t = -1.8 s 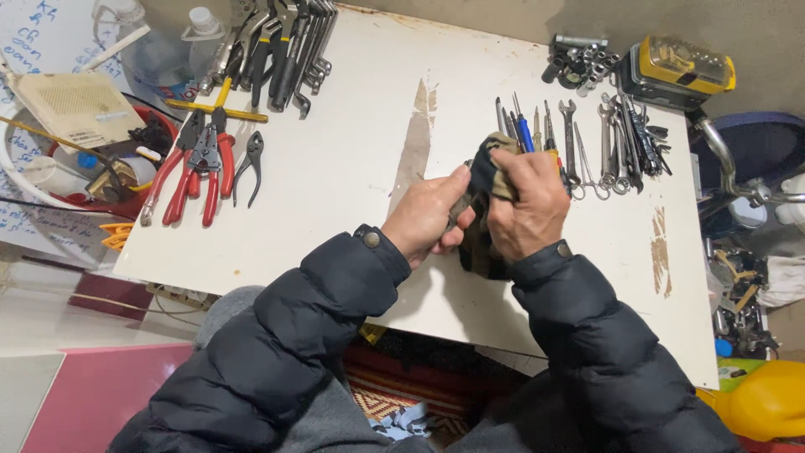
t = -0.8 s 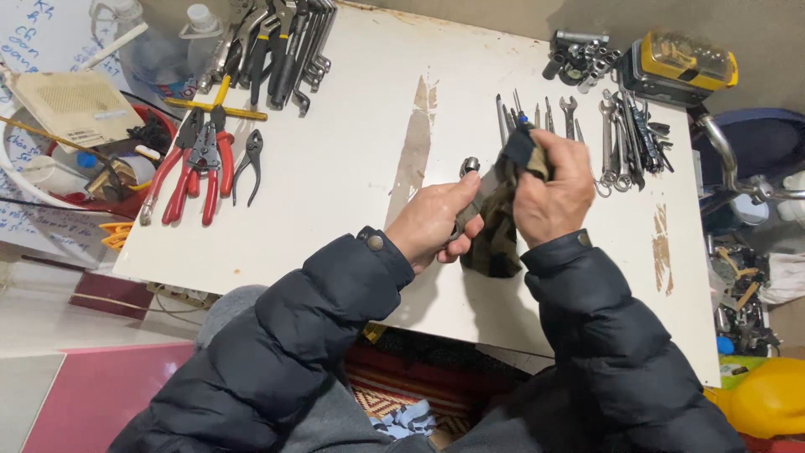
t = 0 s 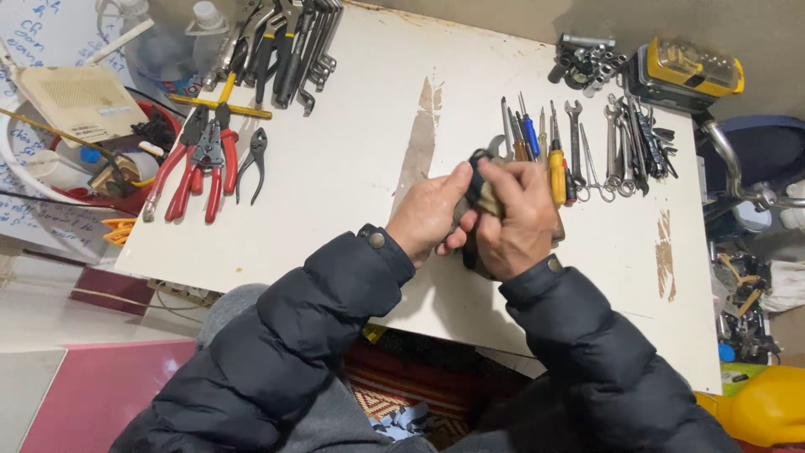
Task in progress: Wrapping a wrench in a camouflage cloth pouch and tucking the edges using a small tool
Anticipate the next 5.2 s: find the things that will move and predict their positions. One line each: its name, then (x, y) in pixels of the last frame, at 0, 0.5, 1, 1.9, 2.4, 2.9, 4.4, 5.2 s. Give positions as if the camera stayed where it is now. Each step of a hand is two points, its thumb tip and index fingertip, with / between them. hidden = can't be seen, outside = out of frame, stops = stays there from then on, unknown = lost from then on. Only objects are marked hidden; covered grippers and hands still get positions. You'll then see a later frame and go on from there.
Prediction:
camouflage cloth: (483, 201) (492, 207) (504, 203) (487, 199) (485, 203) (484, 202) (499, 205) (491, 204)
flat silver wrench: (467, 201) (473, 211) (477, 187) (466, 201) (464, 202) (461, 195) (475, 202) (467, 197)
left hand: (466, 162)/(481, 195) (476, 177)/(488, 206) (474, 161)/(483, 197) (470, 169)/(484, 184) (468, 169)/(480, 181) (464, 164)/(477, 178) (476, 169)/(489, 202) (465, 158)/(478, 201)
right hand: (498, 198)/(479, 165) (520, 185)/(505, 153) (540, 176)/(525, 142) (513, 188)/(494, 157) (510, 191)/(488, 160) (498, 187)/(482, 162) (526, 180)/(516, 148) (512, 169)/(497, 155)

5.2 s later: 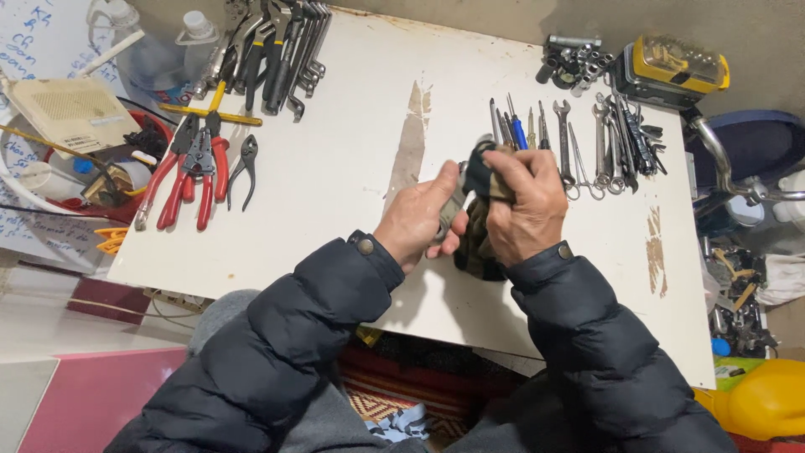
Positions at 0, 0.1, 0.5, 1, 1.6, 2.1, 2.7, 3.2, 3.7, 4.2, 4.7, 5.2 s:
camouflage cloth: (479, 205) (471, 207) (474, 207) (478, 205) (479, 205) (499, 203) (488, 206) (489, 206) (500, 206) (477, 210) (496, 202) (493, 208)
flat silver wrench: (455, 199) (446, 195) (453, 208) (460, 213) (457, 201) (466, 188) (470, 191) (461, 202) (486, 190) (453, 200) (479, 175) (459, 206)
left hand: (452, 160)/(466, 203) (437, 149)/(455, 190) (459, 158)/(471, 209) (468, 169)/(477, 219) (458, 162)/(469, 204) (467, 176)/(477, 189) (461, 186)/(473, 187) (466, 186)/(476, 179) (472, 198)/(481, 191) (462, 183)/(475, 175) (467, 178)/(478, 171) (475, 184)/(482, 175)
right hand: (500, 170)/(484, 157) (483, 180)/(466, 169) (490, 185)/(472, 166) (495, 184)/(474, 162) (501, 188)/(485, 163) (526, 160)/(528, 139) (512, 170)/(507, 139) (515, 166)/(515, 140) (512, 159)/(523, 144) (492, 188)/(483, 160) (519, 166)/(527, 132) (507, 173)/(514, 139)

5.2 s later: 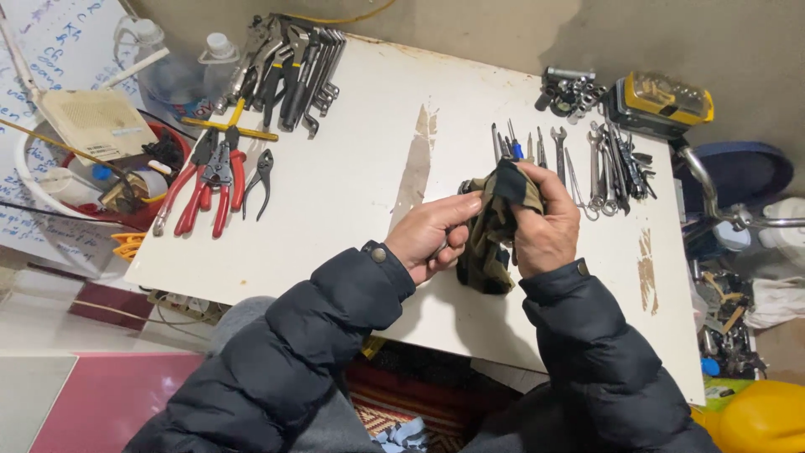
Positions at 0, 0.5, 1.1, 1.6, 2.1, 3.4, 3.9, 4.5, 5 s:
camouflage cloth: (494, 224) (480, 238) (484, 234) (489, 228) (493, 224) (491, 224) (495, 225) (501, 218) (516, 212)
flat silver wrench: (463, 221) (455, 213) (464, 217) (467, 210) (470, 204) (466, 205) (475, 200) (485, 195) (501, 189)
left hand: (479, 201)/(485, 194) (467, 189)/(476, 199) (469, 198)/(475, 207) (476, 181)/(484, 198) (473, 183)/(488, 189) (474, 179)/(473, 202) (486, 200)/(497, 192) (492, 207)/(497, 193) (491, 206)/(495, 194)
right hand: (509, 192)/(515, 162) (487, 222)/(484, 191) (493, 216)/(488, 185) (517, 212)/(498, 172) (515, 210)/(492, 172) (514, 206)/(493, 178) (516, 209)/(496, 182) (517, 195)/(507, 172) (552, 181)/(559, 150)

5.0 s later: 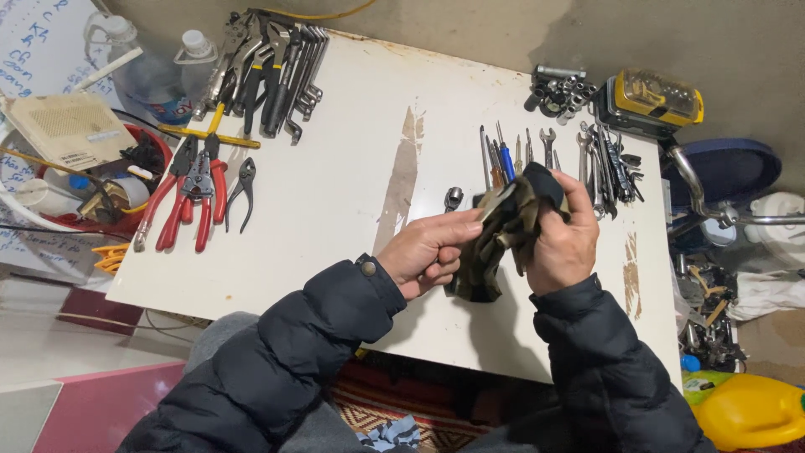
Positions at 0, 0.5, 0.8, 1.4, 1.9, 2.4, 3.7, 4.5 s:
camouflage cloth: (503, 230) (503, 239) (486, 241) (494, 240) (475, 248) (486, 242) (491, 236) (484, 243)
flat silver wrench: (488, 209) (490, 220) (473, 221) (476, 222) (453, 229) (469, 211) (479, 219) (461, 234)
left hand: (477, 229)/(483, 211) (481, 240)/(483, 221) (478, 227)/(484, 216) (471, 214)/(483, 219) (460, 203)/(450, 235) (471, 216)/(482, 223) (472, 210)/(483, 230) (464, 201)/(468, 242)
right hand: (539, 200)/(547, 170) (525, 206)/(534, 169) (509, 208)/(492, 192) (517, 225)/(512, 184) (496, 236)/(478, 202) (506, 217)/(493, 185) (513, 200)/(521, 172) (505, 218)/(490, 191)

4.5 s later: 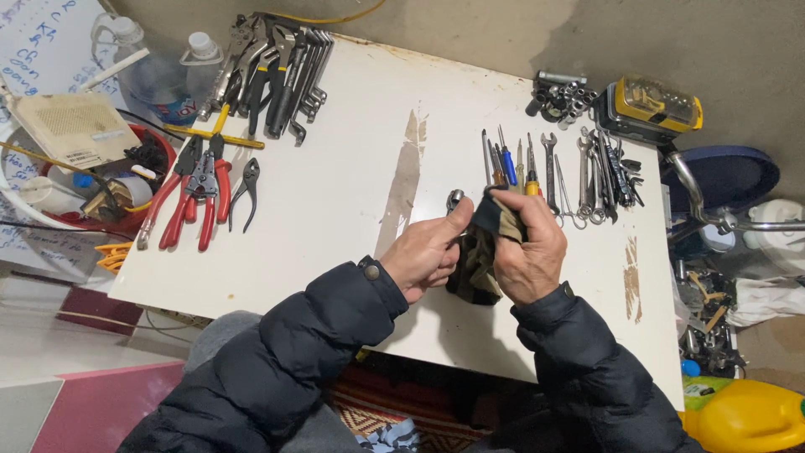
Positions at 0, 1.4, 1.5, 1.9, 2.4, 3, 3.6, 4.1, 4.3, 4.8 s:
camouflage cloth: (485, 243) (476, 246) (487, 240) (476, 246) (492, 238) (491, 242) (489, 239) (465, 250) (482, 241) (461, 253)
flat silver wrench: (463, 234) (448, 232) (460, 236) (443, 249) (458, 248) (464, 235) (469, 240) (453, 239) (463, 237) (458, 217)
left hand: (466, 201)/(469, 242) (461, 193)/(466, 232) (468, 211)/(468, 233) (469, 219)/(480, 221) (473, 222)/(485, 223) (462, 196)/(479, 242) (466, 203)/(474, 262) (451, 198)/(456, 258) (458, 208)/(462, 268) (436, 195)/(461, 241)
right hand: (506, 219)/(492, 192) (491, 226)/(476, 195) (513, 216)/(500, 179) (496, 233)/(476, 192) (508, 207)/(514, 182) (507, 206)/(505, 187) (506, 204)/(506, 184) (482, 246)/(465, 213) (509, 217)/(498, 186) (472, 246)/(452, 219)

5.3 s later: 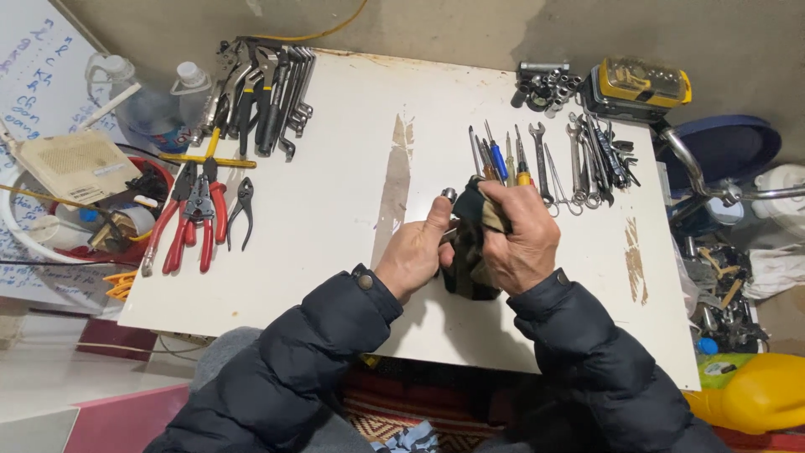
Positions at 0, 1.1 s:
camouflage cloth: (472, 237) (453, 251)
flat silver wrench: (449, 232) (455, 212)
left hand: (443, 196)/(455, 258) (436, 192)/(431, 248)
right hand: (488, 210)/(481, 182) (463, 240)/(442, 222)

